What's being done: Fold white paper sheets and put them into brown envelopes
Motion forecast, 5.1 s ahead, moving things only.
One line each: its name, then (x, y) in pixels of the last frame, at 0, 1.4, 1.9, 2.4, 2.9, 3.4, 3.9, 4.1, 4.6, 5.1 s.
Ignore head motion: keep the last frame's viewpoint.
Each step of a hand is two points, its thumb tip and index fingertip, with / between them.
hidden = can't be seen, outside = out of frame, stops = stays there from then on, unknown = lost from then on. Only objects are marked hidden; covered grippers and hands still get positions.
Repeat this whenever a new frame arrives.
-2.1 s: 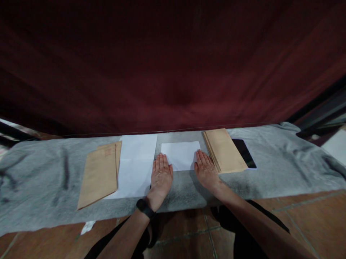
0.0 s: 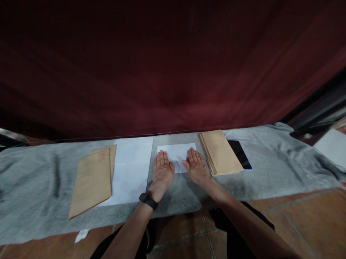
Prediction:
left hand: (169, 164)/(165, 153) (168, 158)/(164, 148) (165, 159)/(161, 149) (177, 167)/(176, 155) (175, 169)/(172, 157) (173, 170)/(172, 158) (174, 170)/(172, 157) (174, 170)/(172, 157) (174, 169)/(173, 158) (175, 167)/(172, 156)
right hand: (184, 162)/(189, 151) (182, 156)/(188, 146) (186, 157)/(191, 147) (182, 164)/(183, 153) (186, 163)/(189, 151) (180, 168)/(179, 155) (183, 167)/(184, 155) (187, 163)/(191, 152) (176, 158)/(176, 149) (175, 157)/(175, 148)

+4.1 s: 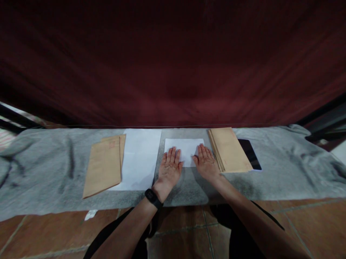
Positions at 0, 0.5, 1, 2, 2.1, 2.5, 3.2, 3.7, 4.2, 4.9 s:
left hand: (181, 163)/(179, 151) (181, 163)/(180, 152) (182, 160)/(180, 150) (177, 153)/(174, 143) (177, 154)/(174, 144) (175, 157)/(172, 146) (172, 161)/(169, 151) (186, 175)/(188, 160) (184, 175)/(182, 160) (178, 167)/(173, 155)
right hand: (195, 157)/(199, 147) (183, 151)/(183, 143) (182, 150)/(183, 141) (187, 150)/(191, 141) (188, 151)/(192, 141) (191, 152)/(195, 142) (195, 155)/(199, 145) (185, 170)/(184, 157) (187, 172)/(190, 157) (194, 166)/(199, 152)

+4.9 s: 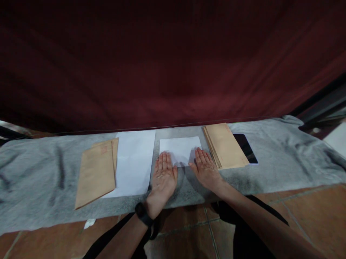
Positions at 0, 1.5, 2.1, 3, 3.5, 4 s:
left hand: (174, 168)/(169, 155) (174, 157)/(168, 147) (177, 152)/(178, 142) (173, 149)/(165, 142) (169, 153)/(165, 145) (165, 152)/(158, 141)
right hand: (191, 165)/(195, 151) (187, 155)/(192, 144) (177, 149)/(178, 142) (183, 148)/(190, 139) (186, 151)/(193, 141) (187, 151)/(193, 141)

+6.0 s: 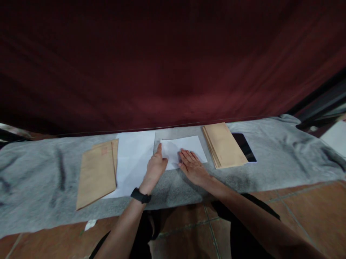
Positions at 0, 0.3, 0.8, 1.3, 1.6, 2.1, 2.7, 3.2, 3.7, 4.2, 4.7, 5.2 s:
left hand: (166, 156)/(162, 145) (183, 160)/(179, 148) (187, 164)/(181, 152) (181, 166)/(175, 152) (174, 165)/(169, 153) (184, 174)/(185, 159) (180, 174)/(173, 160) (181, 154)/(180, 144) (179, 150)/(178, 141) (174, 150)/(170, 141) (170, 153)/(164, 144) (182, 160)/(180, 147)
right hand: (180, 165)/(178, 154) (183, 164)/(180, 152) (185, 161)/(182, 151) (189, 159)/(191, 147) (193, 159)/(194, 148) (185, 172)/(184, 158) (191, 171)/(197, 156) (183, 149)/(182, 143) (180, 148)/(180, 140) (182, 147)/(188, 138) (187, 151)/(195, 140) (186, 153)/(190, 142)

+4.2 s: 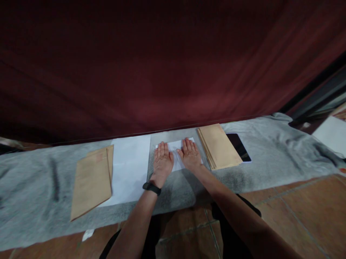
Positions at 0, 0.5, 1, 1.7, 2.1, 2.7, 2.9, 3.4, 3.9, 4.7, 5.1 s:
left hand: (170, 154)/(166, 144) (166, 157)/(160, 147) (178, 163)/(176, 150) (173, 163)/(170, 152) (169, 165)/(165, 154) (178, 173)/(177, 158) (182, 178)/(183, 163) (174, 174)/(169, 162) (179, 163)/(180, 151) (171, 157)/(165, 147) (171, 159)/(163, 149)
right hand: (178, 150)/(183, 141) (182, 154)/(191, 143) (182, 156)/(185, 145) (181, 159)/(184, 147) (184, 159)/(189, 147) (185, 167)/(185, 154) (183, 176)/(182, 161) (189, 170)/(193, 155) (180, 160)/(178, 151) (190, 152)/(193, 142) (193, 152)/(197, 143)

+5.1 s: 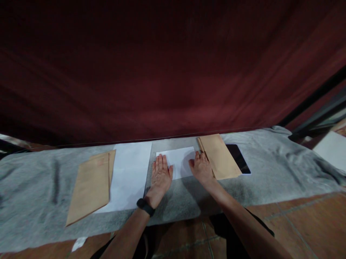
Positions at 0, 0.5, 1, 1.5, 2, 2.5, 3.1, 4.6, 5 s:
folded white paper sheet: (178, 163) (178, 159) (175, 164) (175, 169) (176, 171) (177, 168) stops
left hand: (171, 167)/(164, 157) (169, 165)/(163, 155) (161, 157)/(166, 152) (173, 190)/(179, 184) (168, 181)/(168, 183) (164, 167)/(164, 170) (165, 163)/(162, 164) (164, 161)/(161, 160) (186, 171)/(181, 159)
right hand: (192, 161)/(197, 152) (191, 154)/(189, 155) (183, 177)/(175, 175) (185, 190)/(179, 185) (188, 177)/(191, 183) (189, 168)/(190, 165) (188, 164)/(192, 156) (178, 172)/(179, 161) (182, 173)/(178, 161)

